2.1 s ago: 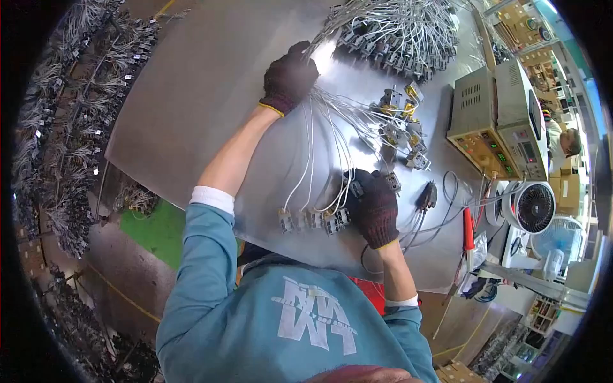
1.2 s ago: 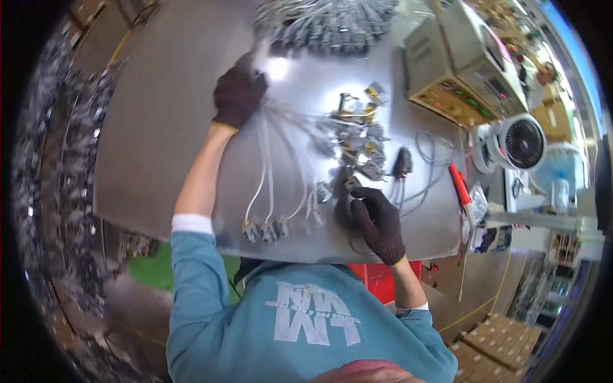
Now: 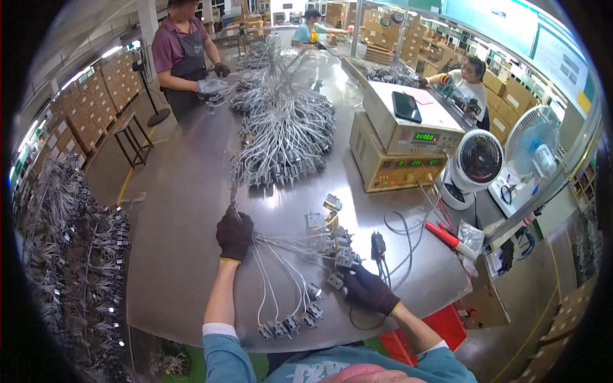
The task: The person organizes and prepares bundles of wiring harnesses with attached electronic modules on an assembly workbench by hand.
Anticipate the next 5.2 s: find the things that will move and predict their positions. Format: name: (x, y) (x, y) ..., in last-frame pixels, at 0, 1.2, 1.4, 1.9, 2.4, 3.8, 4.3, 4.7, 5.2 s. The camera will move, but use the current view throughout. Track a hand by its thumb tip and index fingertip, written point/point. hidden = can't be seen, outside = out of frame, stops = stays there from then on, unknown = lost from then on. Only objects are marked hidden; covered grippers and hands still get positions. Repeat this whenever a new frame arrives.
right hand: (346, 290)/(342, 270) (339, 288)/(338, 272) (334, 289)/(330, 277) (361, 269)/(356, 256) (344, 264)/(339, 263) (343, 287)/(335, 272) (339, 293)/(332, 281) (306, 280)/(306, 258) (309, 279)/(301, 254)

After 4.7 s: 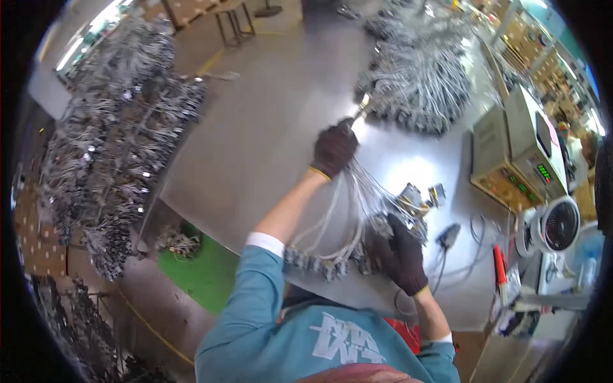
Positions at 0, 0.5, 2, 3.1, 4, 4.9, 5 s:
right hand: (381, 239)/(391, 217) (387, 242)/(397, 214) (384, 233)/(377, 221) (411, 248)/(422, 246) (411, 248)/(417, 231) (411, 236)/(406, 233) (411, 235)/(406, 230)

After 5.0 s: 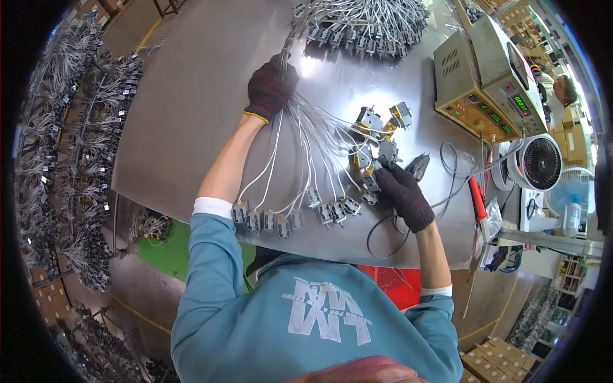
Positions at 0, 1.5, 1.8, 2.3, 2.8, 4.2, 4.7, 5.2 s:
left hand: (292, 70)/(284, 57) (307, 76)/(301, 63) (309, 74)/(304, 60) (305, 77)/(298, 74) (302, 76)/(299, 66) (309, 79)/(307, 63) (310, 82)/(308, 64) (307, 84)/(302, 72)
right hand: (381, 171)/(375, 167) (367, 207)/(364, 190) (382, 205)/(370, 186) (379, 170)/(391, 155) (382, 150)/(396, 127) (379, 161)/(377, 144) (382, 177)/(383, 159) (384, 195)/(374, 178)

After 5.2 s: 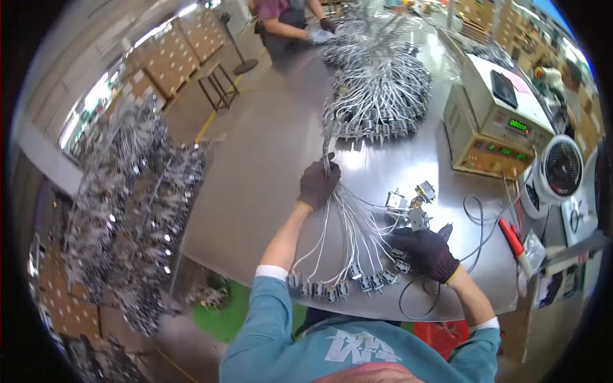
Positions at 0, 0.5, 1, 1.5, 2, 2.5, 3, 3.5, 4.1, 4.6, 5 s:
bundle of white wires with metal modules: (351, 218) (343, 229) (353, 226) (356, 224) (352, 225) stops
left hand: (338, 172)/(334, 162) (329, 171)/(322, 158) (334, 171)/(328, 162) (337, 168)/(331, 160) (338, 168)/(331, 153) (332, 165)/(328, 154) (333, 164)/(329, 155) (333, 165)/(331, 155) (333, 167)/(331, 153) (332, 166)/(327, 149) (332, 164)/(326, 157)
right hand: (407, 251)/(395, 238) (434, 230)/(434, 213) (416, 231)/(420, 215) (419, 232)/(409, 217) (408, 241)/(401, 239) (409, 233)/(416, 216) (397, 226)/(402, 206) (410, 219)/(407, 192) (409, 211)/(419, 206) (398, 210)/(397, 164) (396, 211)/(394, 163)

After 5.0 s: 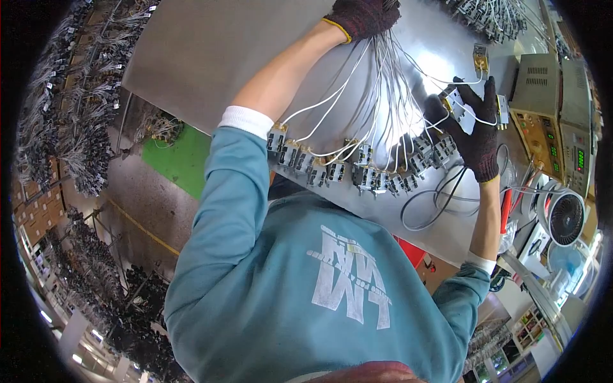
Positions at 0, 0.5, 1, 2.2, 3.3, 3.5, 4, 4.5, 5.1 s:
bundle of white wires with metal modules: (385, 93) (386, 95) (382, 95) (383, 95) (380, 93) (378, 95) (380, 90) (407, 90) (397, 66)
left hand: (396, 10)/outside (397, 11)/outside (399, 12)/outside (398, 11)/outside (398, 8)/outside (398, 7)/outside (403, 10)/outside (413, 13)/(419, 1) (375, 12)/outside
right hand: (445, 119)/(486, 76) (460, 131)/(466, 100) (466, 134)/(475, 101) (463, 151)/(465, 119) (484, 125)/(482, 104) (488, 122)/(480, 108) (483, 137)/(480, 119) (467, 117)/(476, 93) (467, 98)/(472, 79)

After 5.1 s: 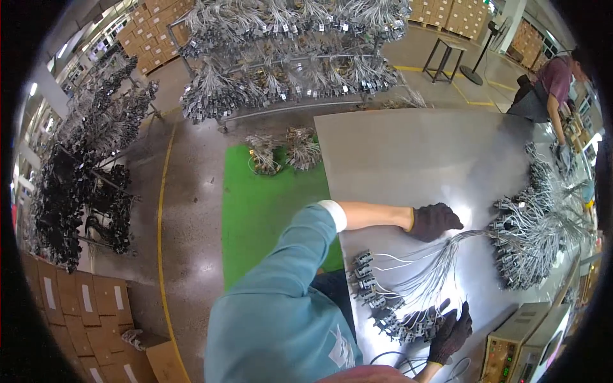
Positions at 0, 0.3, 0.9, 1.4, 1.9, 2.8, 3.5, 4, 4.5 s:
bundle of white wires with metal modules: (431, 276) (422, 294) (423, 309) (398, 301) (387, 283) (402, 316) (399, 318) stops
black test clip with cable: hidden hidden hidden hidden (408, 360) (440, 382) (433, 367) (431, 366) (426, 361)
left hand: (450, 238)/(460, 228) (428, 293)/(447, 302) (435, 305)/(451, 315) (424, 293)/(433, 311) (413, 282)/(422, 299) (417, 297)/(427, 310) (423, 308)/(433, 330) (420, 309)/(431, 329) (418, 309)/(432, 329)
right hand: (454, 317)/(465, 309) (454, 313)/(464, 307) (464, 328)/(474, 320) (440, 354)/(462, 349) (404, 368)/(424, 370) (419, 372)/(427, 369) (425, 373)/(436, 369) (422, 374)/(431, 365) (421, 368)/(428, 363)

